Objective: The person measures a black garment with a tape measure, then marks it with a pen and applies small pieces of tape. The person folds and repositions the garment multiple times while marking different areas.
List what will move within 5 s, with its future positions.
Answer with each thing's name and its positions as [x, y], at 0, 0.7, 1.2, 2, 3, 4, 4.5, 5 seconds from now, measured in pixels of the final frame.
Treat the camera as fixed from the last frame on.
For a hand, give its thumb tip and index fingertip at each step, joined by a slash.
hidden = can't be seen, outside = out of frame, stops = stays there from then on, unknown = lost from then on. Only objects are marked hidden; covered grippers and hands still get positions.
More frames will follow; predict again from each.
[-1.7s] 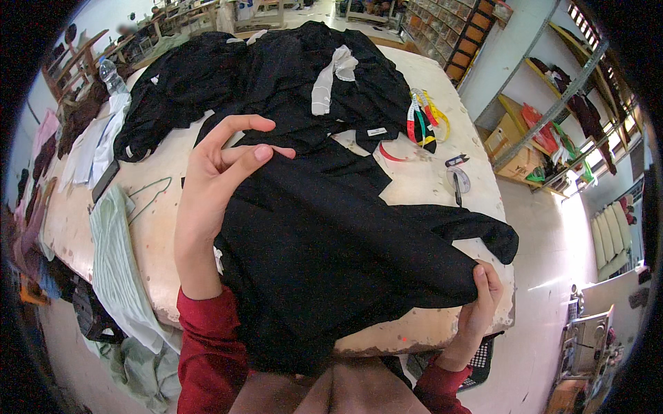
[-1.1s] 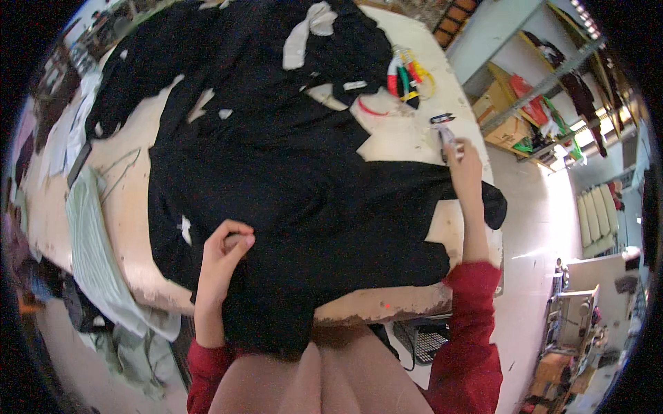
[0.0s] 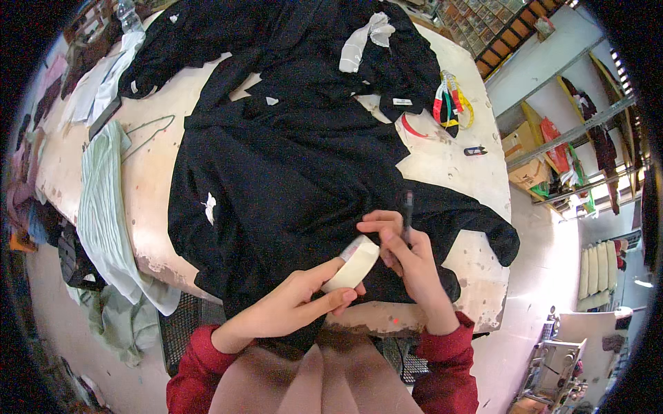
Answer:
black garment with white flower: [300, 202] [300, 202] [299, 217] [308, 214] [356, 233] [344, 231] [338, 199] [357, 202]
roll of masking tape: [352, 266] [346, 303] [426, 166] stops
black pen: [407, 217] [449, 311] [443, 167] [328, 248] [437, 254] [482, 247] [461, 266] [438, 325]
small piece of masking tape: hidden hidden hidden [323, 247] [263, 203] [189, 154] [236, 163] [236, 163]
left hand: [353, 293]/[357, 286] [359, 354]/[369, 351] [326, 250]/[324, 218] [306, 248]/[306, 242] [256, 201]/[245, 184] [187, 150]/[182, 134] [384, 254]/[399, 233] [366, 255]/[361, 256]
right hand: [379, 235]/[362, 236] [413, 301]/[426, 297] [423, 177]/[446, 157] [321, 259]/[325, 234] [412, 268]/[415, 266] [455, 261]/[449, 255] [418, 270]/[425, 259] [420, 284]/[427, 285]

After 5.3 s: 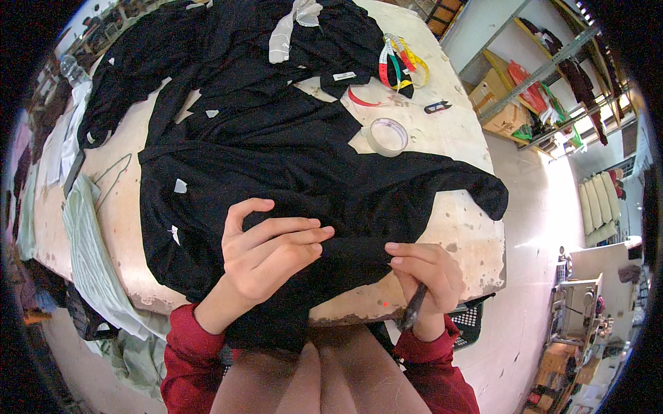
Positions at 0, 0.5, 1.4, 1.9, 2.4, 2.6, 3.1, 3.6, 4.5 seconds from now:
black garment with white flower: [290, 202] [291, 206] [289, 210] [252, 213] [252, 213] [252, 213] [252, 213] [264, 214] [266, 212]
roll of masking tape: [387, 137] [387, 137] [387, 137] [362, 170] [338, 255] [306, 266] [369, 316] [432, 237] [430, 243]
black pen: [415, 303] [411, 339] [443, 195] [409, 140] [414, 296] [394, 360] [459, 295] [450, 257] [371, 220]
small piece of masking tape: hidden hidden hidden hidden hidden [337, 308] hidden hidden [336, 242]
left hand: [315, 251]/[309, 254] [309, 270]/[310, 267] [301, 243]/[300, 243] [297, 226]/[294, 189] [342, 299]/[347, 259] [329, 310]/[334, 277] [370, 367]/[393, 355] [319, 240]/[314, 231] [327, 258]/[324, 247]
right hand: [388, 263]/[393, 262] [397, 275]/[398, 280] [410, 200]/[410, 190] [389, 155]/[382, 155] [359, 274]/[361, 263] [346, 326]/[349, 318] [452, 282]/[468, 241] [429, 251]/[447, 234] [345, 238]/[346, 219]

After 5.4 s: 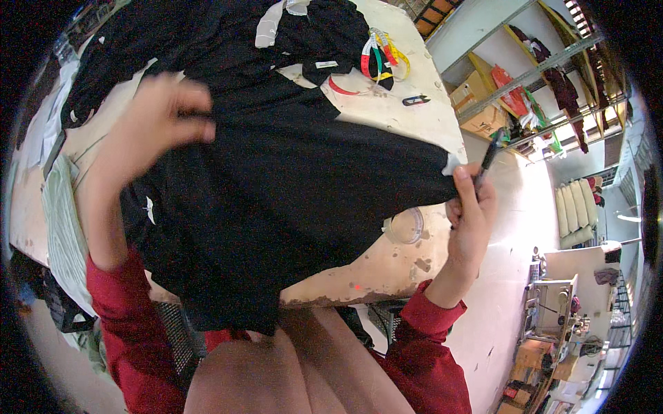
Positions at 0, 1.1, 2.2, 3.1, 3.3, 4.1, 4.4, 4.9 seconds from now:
black garment with white flower: [280, 186] [262, 202] [243, 193] [241, 194] [235, 202] [236, 197] [228, 191] [228, 191]
black pen: [485, 166] [488, 196] [434, 204] [490, 183] [367, 237] [272, 44] [414, 235] [417, 252]
small piece of masking tape: [451, 164] [463, 190] hidden hidden hidden [340, 153] stops
left hand: [208, 118]/[195, 109] [225, 272]/[222, 250] [173, 247]/[176, 246] [234, 302]/[229, 293] [208, 296]/[189, 290] [203, 169]/[207, 141] [203, 227]/[211, 213] [288, 249]/[299, 223]
right hand: [460, 163]/[452, 171] [470, 193]/[472, 193] [407, 202]/[405, 201] [470, 182]/[475, 178] [364, 241]/[357, 215] [248, 75]/[249, 78] [416, 221]/[404, 233] [394, 246]/[405, 231]

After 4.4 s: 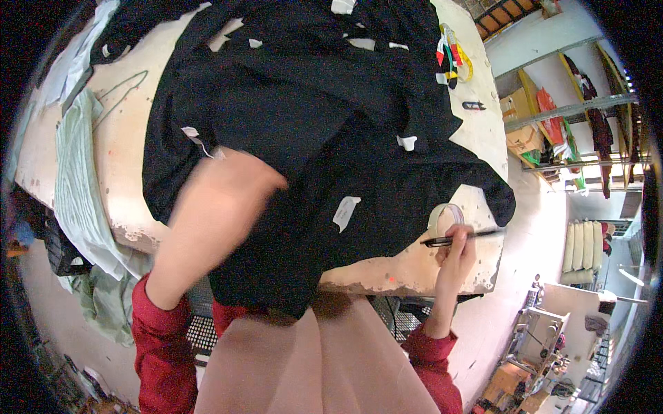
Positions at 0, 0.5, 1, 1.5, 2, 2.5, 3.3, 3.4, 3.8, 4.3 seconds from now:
black pen: [456, 239] [451, 256] [485, 237] [405, 154] [400, 181] [393, 187] [394, 185] [395, 185] stops
left hand: [249, 188]/[261, 174] [328, 226]/[346, 202] [327, 265]/[337, 221] [341, 261]/[339, 217] [345, 256]/[341, 215] [344, 252]/[344, 218] [343, 248]/[346, 213] stops
right hand: [461, 226]/[445, 235] [430, 245]/[443, 233] [476, 196]/[456, 183] [391, 130]/[378, 124] [347, 184]/[363, 198] [346, 189]/[360, 200] [346, 185]/[363, 196] [347, 185]/[363, 196] [349, 183]/[363, 194] [352, 180]/[363, 192]

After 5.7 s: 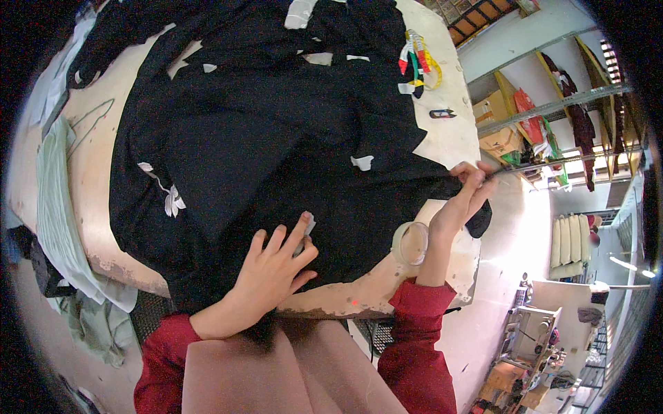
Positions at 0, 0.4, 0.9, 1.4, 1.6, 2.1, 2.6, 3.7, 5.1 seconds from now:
black garment with white flower: [269, 176] [279, 172] [273, 168] [273, 165] [273, 165] [265, 168] [264, 180] [257, 182] [250, 131]
roll of masking tape: [410, 243] [410, 243] [410, 243] [410, 243] [413, 243] [450, 219] [453, 235] stops
black pen: [485, 176] [482, 179] [487, 199] [441, 283] [429, 264] [458, 241] stops
left hand: [311, 273]/[306, 244] [317, 256]/[310, 224] [357, 252]/[370, 202] [359, 250]/[370, 201] unknown
right hand: [475, 167]/[478, 159] [496, 174]/[481, 163] [527, 206]/[495, 209] [466, 283]/[448, 269] [431, 261]/[429, 257] [452, 266]/[462, 231] [333, 203]/[344, 157] [299, 120]/[297, 109] [362, 112]/[365, 112]

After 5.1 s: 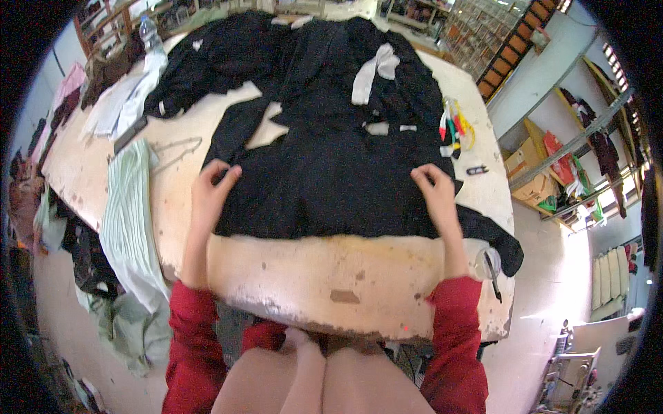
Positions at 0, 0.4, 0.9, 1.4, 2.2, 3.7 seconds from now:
black garment with white flower: [331, 186] [352, 197] [363, 209] [362, 201] [354, 208] [260, 107]
left hand: [240, 171]/[233, 177] [343, 253]/[337, 242] [348, 188]/[366, 189] [321, 228]/[322, 217] [289, 232]/[275, 210] [116, 49]/[112, 39]
right hand: [412, 175]/[414, 175] [346, 248]/[353, 235] [370, 249]/[376, 240] [393, 244]/[397, 231] [393, 254]/[397, 246] [362, 211]/[370, 194]

